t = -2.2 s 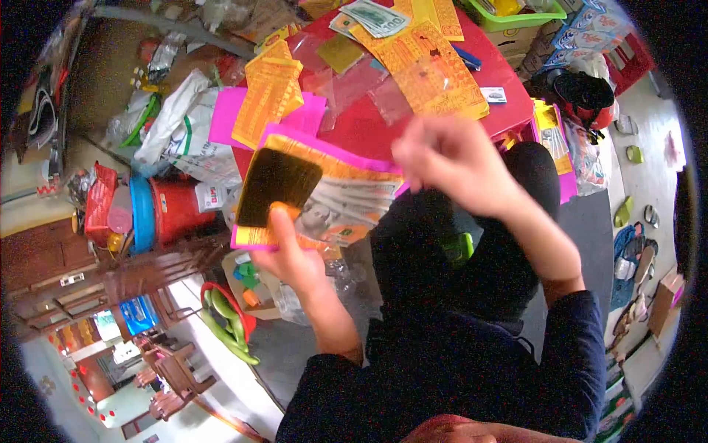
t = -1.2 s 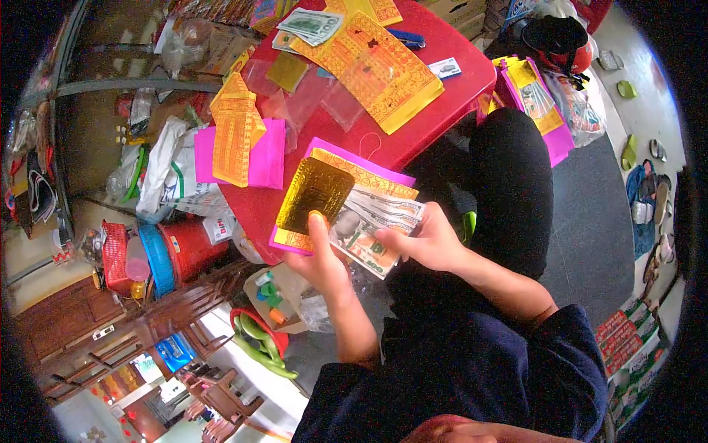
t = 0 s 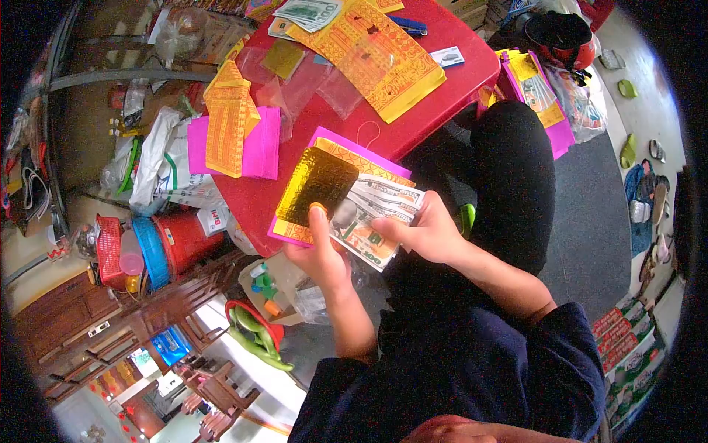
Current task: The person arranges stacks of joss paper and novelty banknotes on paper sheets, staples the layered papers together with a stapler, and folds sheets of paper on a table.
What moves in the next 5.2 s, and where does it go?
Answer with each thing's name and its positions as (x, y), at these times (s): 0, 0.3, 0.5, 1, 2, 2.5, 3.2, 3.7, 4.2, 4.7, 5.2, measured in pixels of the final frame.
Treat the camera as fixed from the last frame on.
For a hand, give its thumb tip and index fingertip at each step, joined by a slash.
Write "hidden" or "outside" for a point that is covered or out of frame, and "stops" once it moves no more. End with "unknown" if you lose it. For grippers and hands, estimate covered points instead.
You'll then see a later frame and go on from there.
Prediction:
pink and yellow joss paper bundle with gold foil and banknotes: (347, 198) (347, 198) (347, 198) (318, 201) (344, 237) (335, 238) (347, 225) (360, 214) (385, 205) (400, 202) (393, 195)
blue stapler: (409, 25) (409, 25) (409, 25) (409, 25) (409, 25) (409, 25) outside (325, 122) (371, 93) (366, 93) (356, 127)
left hand: (312, 208)/(297, 192) (310, 207)/(295, 193) (310, 209)/(293, 194) (287, 212)/(268, 201) (325, 241)/(316, 230) (315, 244)/(300, 232) (324, 231)/(318, 221) (341, 218)/(337, 211) (366, 205)/(365, 198) (378, 199)/(379, 191) (371, 192)/(373, 184)
right hand: (375, 226)/(367, 210) (376, 226)/(367, 205) (374, 227)/(366, 206) (411, 183)/(392, 206) (364, 142)/(372, 131) (429, 29)/(420, 10) outside (314, 95)/(305, 105) (352, 74)/(339, 90) (353, 97)/(338, 90) (337, 123)/(343, 118)

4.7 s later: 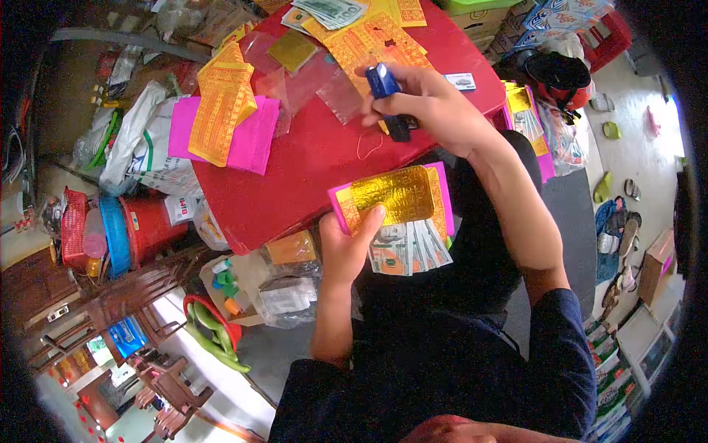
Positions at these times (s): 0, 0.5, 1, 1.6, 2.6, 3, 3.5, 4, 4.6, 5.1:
pink and yellow joss paper bundle with gold foil and banknotes: (398, 215) (392, 207) (389, 207) (387, 212) (375, 212) (375, 214) (372, 217) (373, 216) (366, 217) (362, 216)
blue stapler: (388, 102) (374, 134) (374, 149) (367, 168) (359, 174) (358, 177) (352, 181) (352, 182) (348, 186) (346, 181)
left hand: (377, 208)/(378, 201) (371, 201)/(372, 193) (370, 199)/(369, 194) (368, 199)/(366, 192) (356, 201)/(353, 192) (355, 202)/(353, 193) (350, 206)/(347, 195) (349, 205)/(347, 195) (362, 216)/(347, 197) (342, 213)/(340, 203)
right hand: (377, 103)/(359, 93) (359, 126)/(360, 122) (360, 145)/(375, 136) (358, 169)/(353, 135) (358, 194)/(347, 157) (356, 198)/(344, 159) (353, 205)/(340, 166) (354, 205)/(341, 166) (348, 210)/(335, 171) (339, 201)/(334, 165)

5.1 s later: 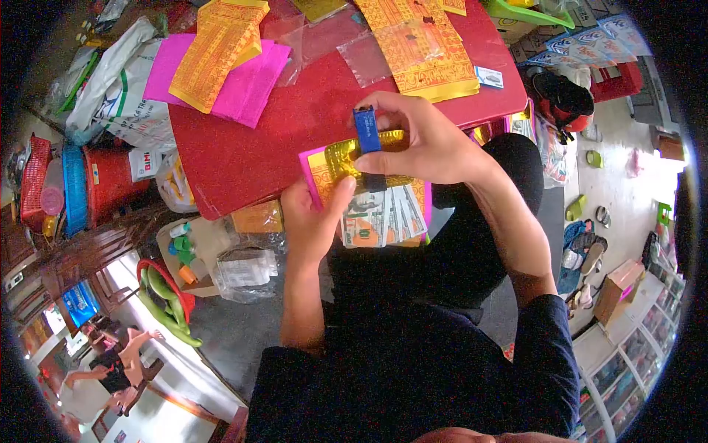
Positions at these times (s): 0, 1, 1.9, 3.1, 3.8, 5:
pink and yellow joss paper bundle with gold foil and banknotes: (372, 190) (372, 275) (318, 137) (318, 132) stops
blue stapler: (370, 147) (338, 170) (346, 61) (314, 99) stops
left hand: (350, 184)/(346, 173) (302, 255)/(346, 209) (303, 175)/(268, 135) (317, 161)/(305, 134) stops
right hand: (359, 169)/(357, 127) (335, 235)/(304, 200) (326, 83)/(351, 72) (313, 109)/(310, 87) (324, 106)/(291, 91) (298, 80)/(307, 81)

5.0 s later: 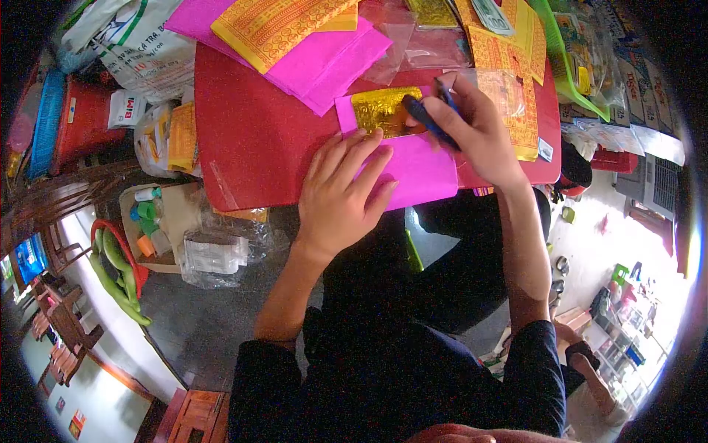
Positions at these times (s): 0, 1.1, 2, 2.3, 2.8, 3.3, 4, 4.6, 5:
blue stapler: (433, 117) (419, 121) (418, 119) (415, 120) (421, 116) (417, 120) (415, 119) (414, 119) (410, 121)
right hand: (430, 97)/(422, 96) (410, 134)/(412, 110) (411, 134)/(410, 108) (407, 135)/(407, 110) (412, 132)/(413, 110) (409, 131)/(409, 108) (405, 133)/(403, 110) stops

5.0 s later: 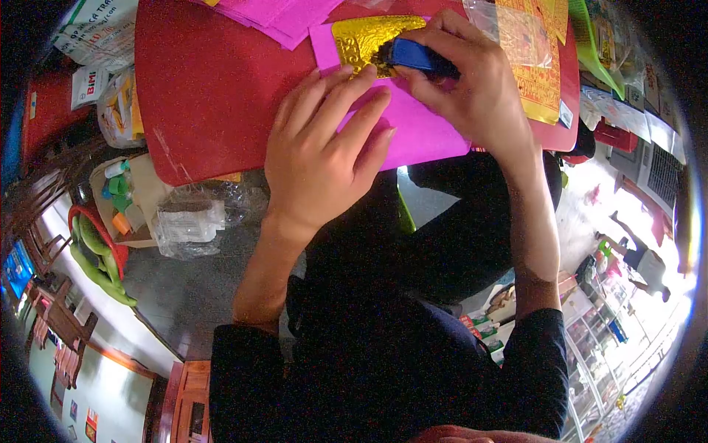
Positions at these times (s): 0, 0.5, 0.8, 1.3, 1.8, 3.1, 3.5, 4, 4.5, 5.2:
pink and yellow joss paper bundle with gold foil and banknotes: (393, 97) (396, 100) (395, 100) (399, 104) (398, 105) (398, 102) (375, 108) (434, 276) (471, 148) (622, 103)
blue stapler: (418, 56) (423, 56) (420, 56) (413, 56) (416, 54) (492, 29) (504, 37) stops
left hand: (383, 128)/(385, 94) (388, 128)/(386, 96) (387, 128)/(385, 99) (388, 128)/(389, 97) (387, 126)/(390, 96) (420, 67)/(426, 19) (413, 55)/(392, 16) (536, 377)/(545, 371) (483, 68)/outside (477, 211)/(467, 200)
right hand: (405, 75)/(405, 41) (410, 76)/(412, 44) (408, 77)/(411, 42) (409, 74)/(418, 39) (418, 75)/(423, 42) (514, 55)/(535, 25) (569, 68)/(579, 53) (591, 281)/(580, 184) (611, 217)/(594, 191) (671, 150)/(657, 121)

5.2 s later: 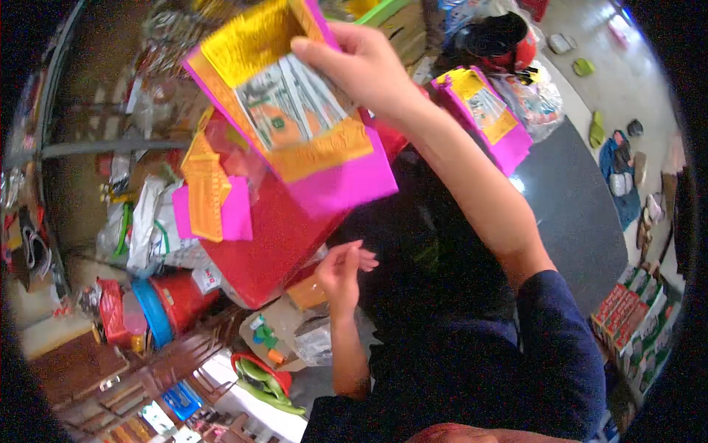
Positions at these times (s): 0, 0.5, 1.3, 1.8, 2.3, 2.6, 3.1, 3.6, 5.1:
pink and yellow joss paper bundle with gold foil and banknotes: (293, 105) (526, 109) (464, 127) stops
left hand: (351, 247)/(358, 241) (345, 239)/(351, 233) (288, 250)/(288, 245) (146, 281)/(136, 269) unknown
right hand: (295, 47)/(293, 55) (538, 90)/(528, 86) (478, 84)/(476, 83) (277, 108)/(273, 100) (299, 127)/(299, 117) (297, 129)/(299, 122) (297, 128)/(296, 123) (294, 128)/(295, 123) (306, 130)/(303, 125)

